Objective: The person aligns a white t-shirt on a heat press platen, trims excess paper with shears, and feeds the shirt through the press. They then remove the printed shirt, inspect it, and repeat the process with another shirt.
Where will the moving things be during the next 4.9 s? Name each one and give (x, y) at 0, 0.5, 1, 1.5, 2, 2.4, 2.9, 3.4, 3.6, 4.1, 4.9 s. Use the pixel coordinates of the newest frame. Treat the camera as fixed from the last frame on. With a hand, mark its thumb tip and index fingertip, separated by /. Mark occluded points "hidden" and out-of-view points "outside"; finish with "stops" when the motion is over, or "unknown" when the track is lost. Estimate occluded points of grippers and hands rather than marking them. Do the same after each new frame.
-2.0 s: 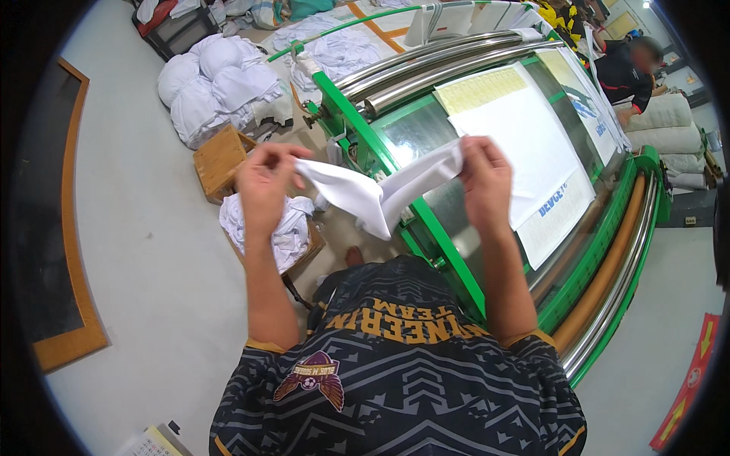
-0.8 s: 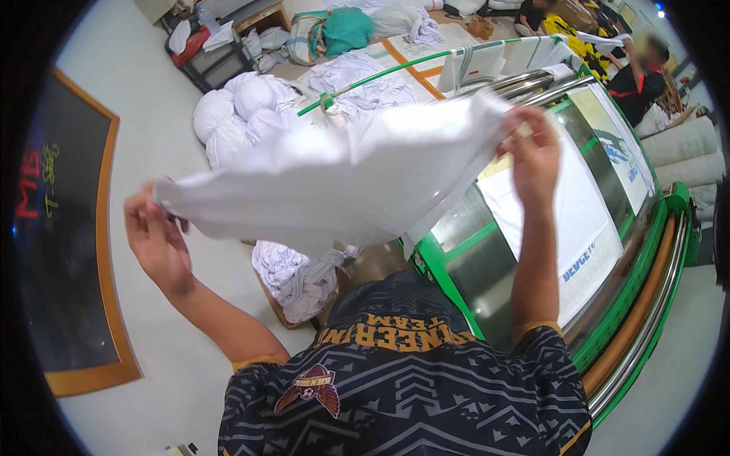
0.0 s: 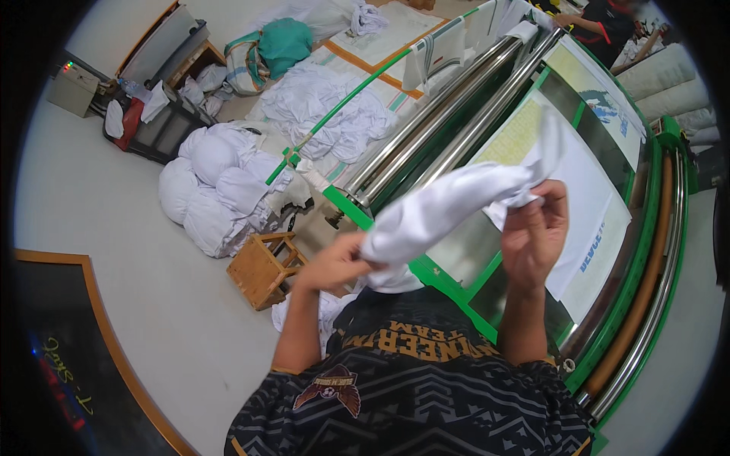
white fabric panel: (439, 211) (378, 173) stops
white fabric panel: (574, 199) (574, 199) (574, 199) (574, 199) (574, 199) (574, 199) (574, 199) (557, 206) (560, 208) (570, 233) (609, 233)
paper sheets with gray-green stripes: (439, 51) (439, 51) (439, 51) (440, 50) (407, 79) (378, 104) (376, 104) stops
left hand: (376, 273)/(387, 244) (353, 215)/(349, 190) (393, 130)/(387, 119) (411, 51)/(407, 46) (365, 88)/(366, 83) (326, 123)/(328, 113) (342, 146)/(336, 119) (423, 234)/(430, 215) (435, 240)/(441, 224) (483, 233)/(481, 222) (504, 241)/(494, 224)
right hand: (522, 204)/(527, 192) (442, 226)/(454, 209) (445, 252)/(459, 232) (435, 259)/(450, 241) (439, 258)/(454, 238) (441, 249)/(456, 230) (462, 230)/(477, 218) (497, 213)/(497, 214) (521, 216)/(518, 215) (619, 311)/(618, 309) (693, 301)/(696, 298)

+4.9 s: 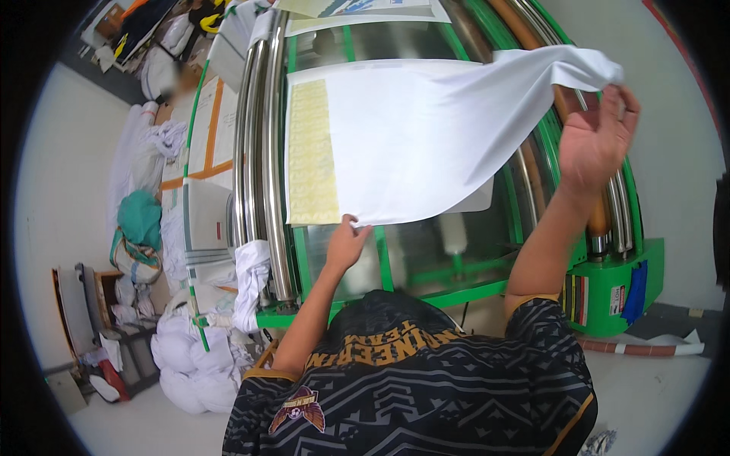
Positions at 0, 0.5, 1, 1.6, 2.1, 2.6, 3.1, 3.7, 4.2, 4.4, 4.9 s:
white fabric panel: (428, 142) (481, 242) (299, 235) (160, 369) (267, 281) (281, 268) (265, 293) stops
"Peace is a must" transfer paper: (394, 142) (394, 142) (394, 142) (394, 142) (394, 142) (394, 139) (378, 147) (238, 207) (202, 229) (209, 235) (220, 244)
left hand: (373, 228)/(356, 221) (393, 232)/(316, 192) (217, 343)/(216, 331) (191, 445)/(182, 417) (303, 313)/(299, 299) (314, 308)/(303, 299) (315, 213)/(316, 208) (172, 270)/(166, 264) (160, 292)/(159, 291) (169, 294)/(169, 292) (178, 298)/(181, 297)

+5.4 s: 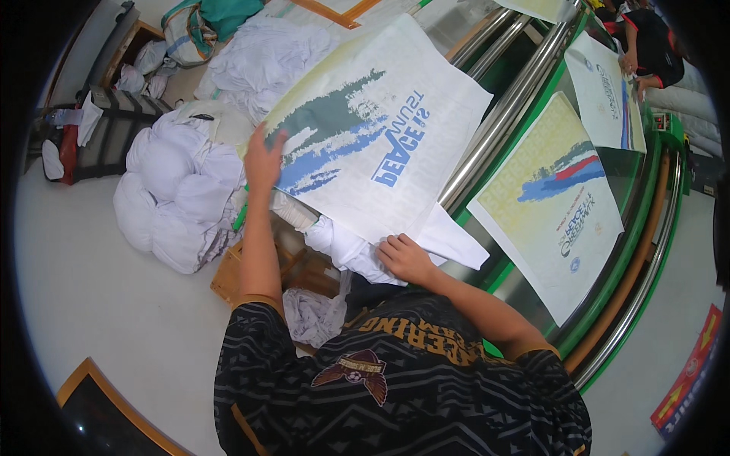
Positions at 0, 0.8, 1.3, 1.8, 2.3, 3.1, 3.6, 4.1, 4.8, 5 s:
white fabric panel: (394, 253) (394, 253) (394, 253) (394, 253) (394, 253) (394, 253) (394, 253) (394, 253) (432, 262) (426, 281)
"Peace is a must" transfer paper: (359, 137) (374, 134) (393, 129) (382, 130) stops
"Greenwalk for peace" transfer paper: (553, 203) (553, 203) (550, 201) (548, 193) (547, 201) (557, 222) (554, 243) (552, 245) (559, 247) (559, 261)
left hand: (280, 133)/(255, 126) (333, 106)/(310, 96) (386, 166)/(381, 134) (426, 245)/(436, 214) (414, 260)/(416, 238) (438, 283)/(449, 261) (445, 275)/(454, 253) (400, 247)/(406, 229) (420, 250)/(418, 246) (435, 285)/(434, 279)
right hand: (387, 260)/(383, 251) (409, 236)/(403, 217) (494, 251)/(520, 236) (504, 236)/(523, 225) (511, 261)/(525, 256) (498, 273)/(516, 270) (489, 278)/(508, 269) (496, 275)/(514, 262) (497, 272)/(521, 258) (452, 286)/(470, 261)

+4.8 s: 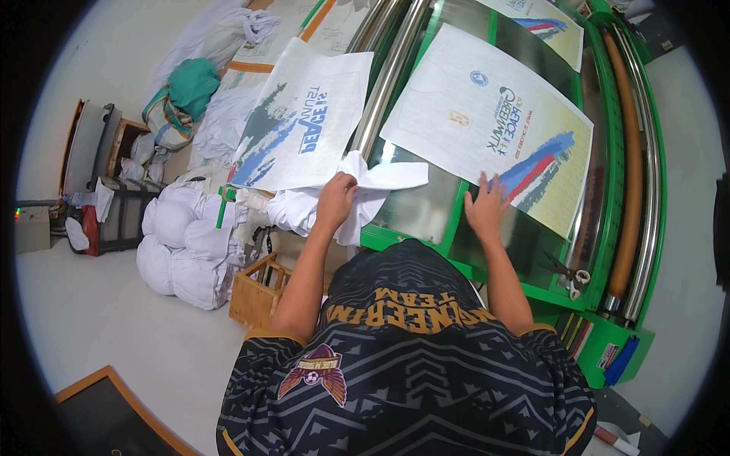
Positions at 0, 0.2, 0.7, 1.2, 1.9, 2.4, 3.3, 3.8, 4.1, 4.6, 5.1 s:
white fabric panel: (365, 192) (354, 200) (371, 220) (392, 221) (382, 212) (372, 204) (412, 203) (314, 193) (276, 191) (318, 206) (334, 198)
"Peace is a must" transfer paper: (302, 117) (302, 117) (302, 117) (300, 127) (272, 120) (263, 115) stops
left hand: (357, 190)/(354, 187) (377, 212)/(375, 208) (336, 204)/(332, 198) (326, 189)/(305, 192) (283, 176)/(280, 180) (354, 188)/(360, 183) (360, 175)/(369, 166) (205, 227)/(193, 203) (174, 200)/(163, 173) (308, 168)/(298, 150) (327, 159)/(332, 133)
right hand: (462, 196)/(480, 171) (406, 215)/(406, 180) (419, 233)/(413, 223) (465, 197)/(455, 193) (438, 196)/(431, 190) (419, 194)/(431, 200) (520, 131)/(521, 141) (487, 101)/(474, 84) (388, 89)/(392, 77) (312, 189)/(316, 164) (332, 170)/(339, 165)

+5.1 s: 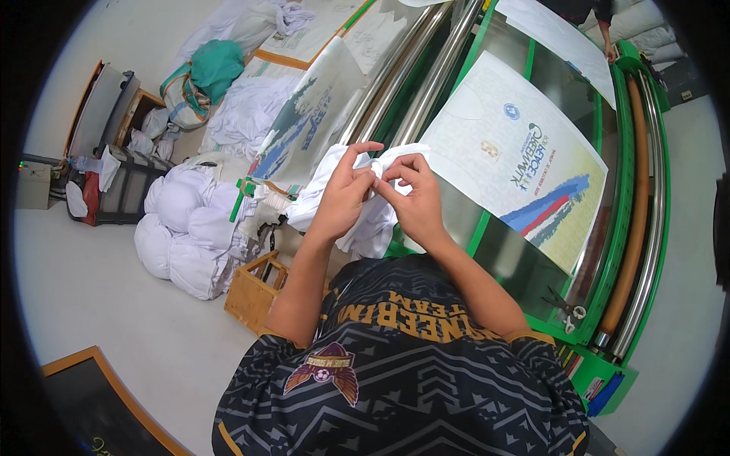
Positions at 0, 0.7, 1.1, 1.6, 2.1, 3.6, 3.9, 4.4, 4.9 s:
white fabric panel: (374, 214) (377, 212) (375, 218) (375, 222) (353, 196) (525, 286) (520, 287) (543, 313) (569, 343)
left hand: (372, 174)/(380, 148) (368, 180)/(371, 159) (374, 190)/(372, 183) (377, 195)/(377, 194) (218, 184)/(230, 162) (302, 214)/(301, 212) (308, 218)/(305, 215) (499, 313)/(516, 282) (487, 288)/(498, 282)
right hand: (376, 185)/(382, 181) (380, 186)/(379, 183) (385, 186)/(380, 187) (386, 186)/(382, 189) (484, 219)/(470, 215) (654, 349)/(672, 353) (654, 371)/(667, 368) (591, 330)/(597, 324) (613, 382)/(618, 378)

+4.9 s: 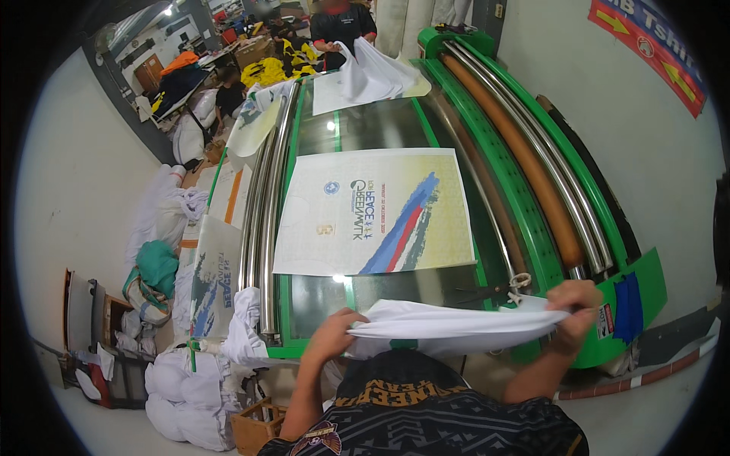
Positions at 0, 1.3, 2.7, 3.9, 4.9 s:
white fabric panel: (456, 325) (345, 350) (355, 226) (376, 215) (379, 221)
left hand: (355, 332)/(365, 321) (146, 321)/(142, 311) (213, 175)/(212, 175) (253, 261)/(259, 256) (282, 291)/(274, 287)
right hand: (551, 315)/(554, 305) (620, 320)/(611, 327) (530, 144)/(537, 153) (483, 252)/(483, 252) (492, 247)/(499, 242)

